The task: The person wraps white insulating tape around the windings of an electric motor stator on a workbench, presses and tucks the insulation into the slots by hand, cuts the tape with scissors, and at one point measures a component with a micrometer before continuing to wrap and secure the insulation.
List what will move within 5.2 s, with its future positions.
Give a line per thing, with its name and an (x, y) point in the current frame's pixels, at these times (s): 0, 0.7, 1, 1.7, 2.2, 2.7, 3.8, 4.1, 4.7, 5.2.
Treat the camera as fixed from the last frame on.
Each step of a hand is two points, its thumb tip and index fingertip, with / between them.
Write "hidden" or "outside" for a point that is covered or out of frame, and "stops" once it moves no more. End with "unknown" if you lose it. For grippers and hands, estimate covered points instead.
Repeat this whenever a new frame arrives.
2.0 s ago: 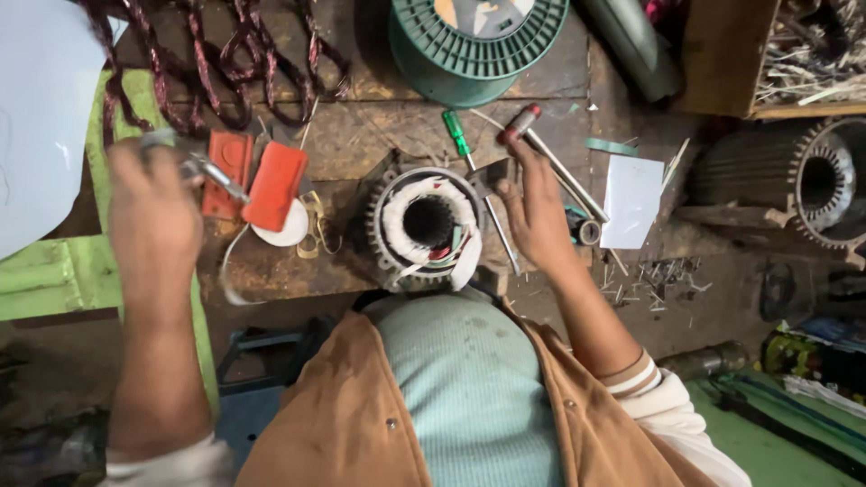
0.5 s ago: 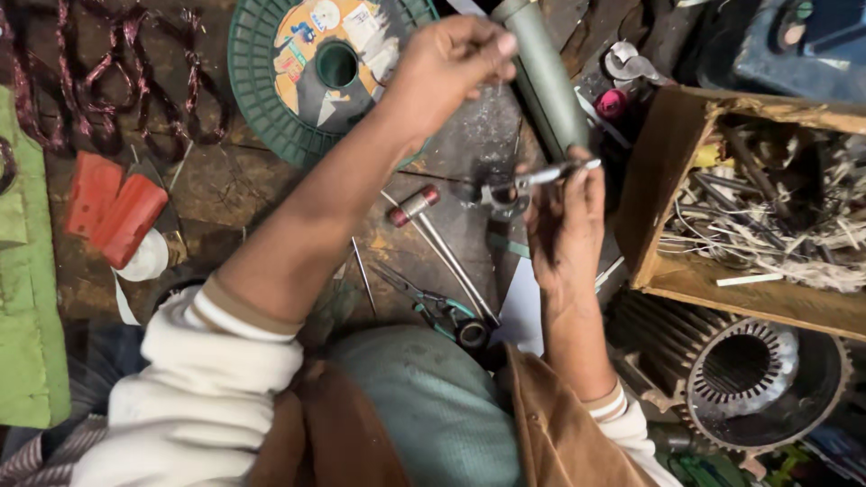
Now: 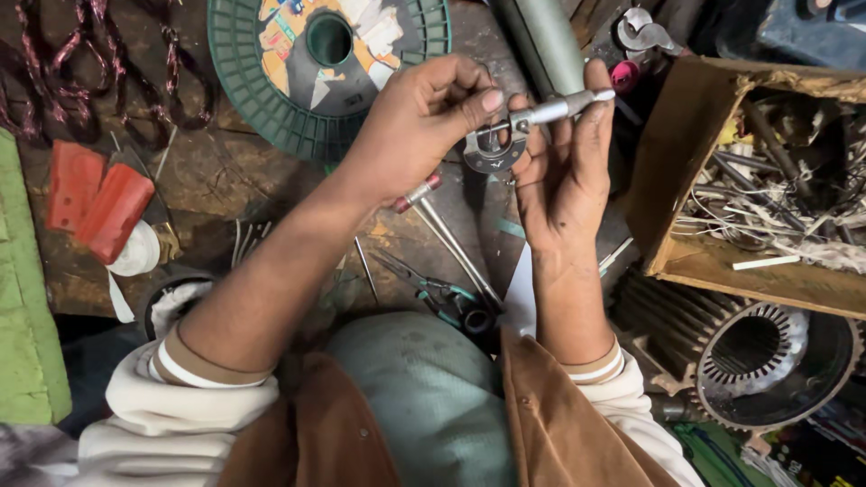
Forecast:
metal micrometer: (525, 124) (547, 150) (554, 154) (559, 161) (556, 164) (551, 167) (548, 167) (546, 168) (470, 255) (5, 281)
thin copper wire: (490, 124) (496, 145) (508, 148) (511, 154) (511, 159) (506, 160) hidden hidden hidden hidden
left hand: (502, 98)/(501, 99) (501, 118)/(499, 114) (520, 119)/(518, 117) (526, 126)/(519, 124) (526, 133)/(519, 131) (526, 135)/(515, 135) (529, 190)/(518, 157) (521, 194)/(529, 160) (449, 279)/(396, 172) (43, 303)/outside
right hand: (604, 118)/(594, 71) (632, 160)/(634, 105) (639, 164)/(644, 113) (641, 179)/(642, 128) (645, 166)/(648, 117) (633, 171)/(641, 121) (618, 175)/(609, 140) (598, 166)/(608, 124) (566, 272)/(552, 194) (533, 307)/(526, 281)

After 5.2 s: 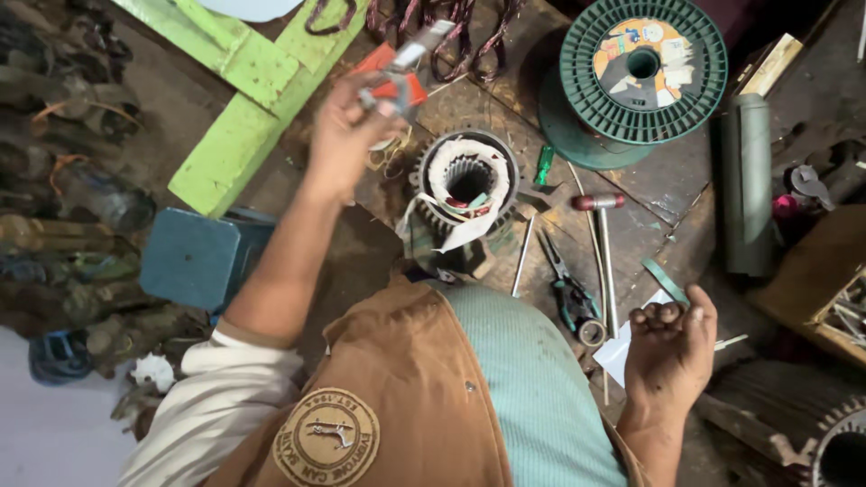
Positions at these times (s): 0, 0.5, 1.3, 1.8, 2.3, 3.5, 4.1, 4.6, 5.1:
metal micrometer: (402, 68) (355, 68) (344, 67) (344, 67) (344, 67) (344, 67) hidden hidden hidden
white insulating tape strip: (413, 210) (413, 210) (421, 226) (407, 234) (409, 267) (458, 238) (463, 293) (465, 350) (495, 312)
left hand: (398, 96)/(387, 57) (373, 56)/(360, 29) (411, 245)/(409, 218) (386, 258)/(393, 248) (396, 245)/(407, 228) (440, 219)/(450, 204) (445, 215)/(461, 207) (443, 231)/(450, 230) (448, 209)/(473, 211)
right hand: (702, 312)/(696, 294) (573, 314)/(572, 300) (450, 262)/(478, 206) (439, 259)/(478, 225) (385, 311)/(392, 300) (478, 251)/(470, 219) (472, 354)/(480, 350) (489, 453)/(496, 463) (613, 392)/(611, 386)

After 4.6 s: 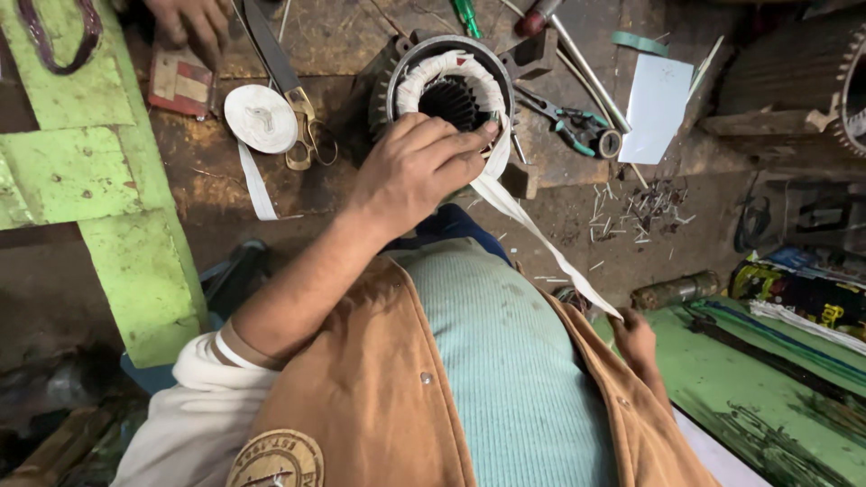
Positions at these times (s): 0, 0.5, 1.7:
white insulating tape strip: (541, 241) (554, 193) (543, 125)
left hand: (469, 166)/(475, 160) (452, 139)/(487, 123) (461, 160)/(469, 151)
right hand: (597, 288)/(601, 287) (683, 173)/(676, 169) (568, 146)/(558, 122)

